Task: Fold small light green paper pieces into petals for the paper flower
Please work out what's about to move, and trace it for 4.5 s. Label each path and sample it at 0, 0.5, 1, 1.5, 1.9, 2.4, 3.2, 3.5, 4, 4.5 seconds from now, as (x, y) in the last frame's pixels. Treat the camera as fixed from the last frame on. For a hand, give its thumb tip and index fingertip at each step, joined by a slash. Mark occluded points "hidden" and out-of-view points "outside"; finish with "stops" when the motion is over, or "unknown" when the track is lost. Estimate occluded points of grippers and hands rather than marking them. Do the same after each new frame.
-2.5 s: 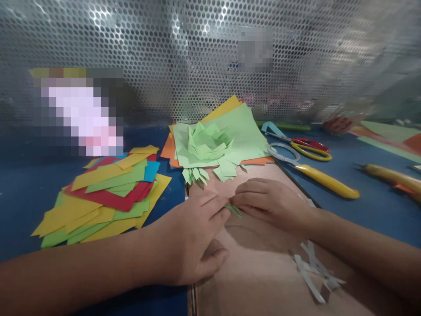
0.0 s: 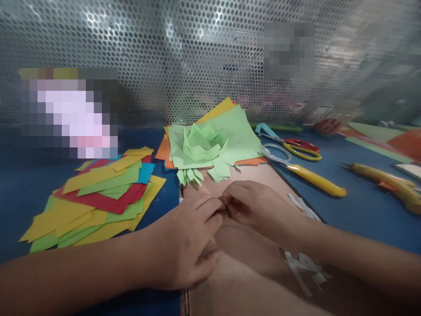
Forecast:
left hand: (222, 252)/(223, 232) (222, 253)/(224, 226) (220, 253)/(224, 225) (218, 251)/(226, 222) (221, 253)/(221, 224) (217, 250)/(221, 227) (214, 218)/(224, 217) (212, 223)/(226, 218) (208, 216)/(225, 213) (207, 218)/(223, 216)
right hand: (236, 204)/(230, 209) (233, 201)/(234, 208) (234, 206)/(233, 213) (233, 202)/(234, 216) (234, 203)/(238, 215) (235, 212)/(232, 214) (235, 206)/(229, 205) (233, 198)/(227, 200) (235, 208)/(227, 212) (231, 207)/(226, 213)

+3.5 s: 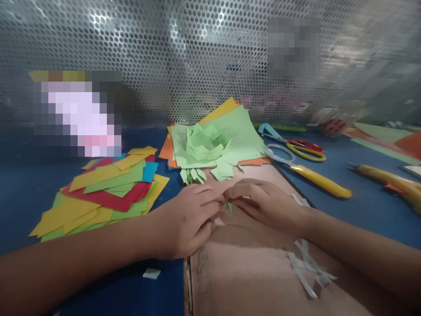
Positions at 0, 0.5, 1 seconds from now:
right hand: (236, 198)/(230, 200) (238, 207)/(230, 212) (234, 207)/(229, 212)

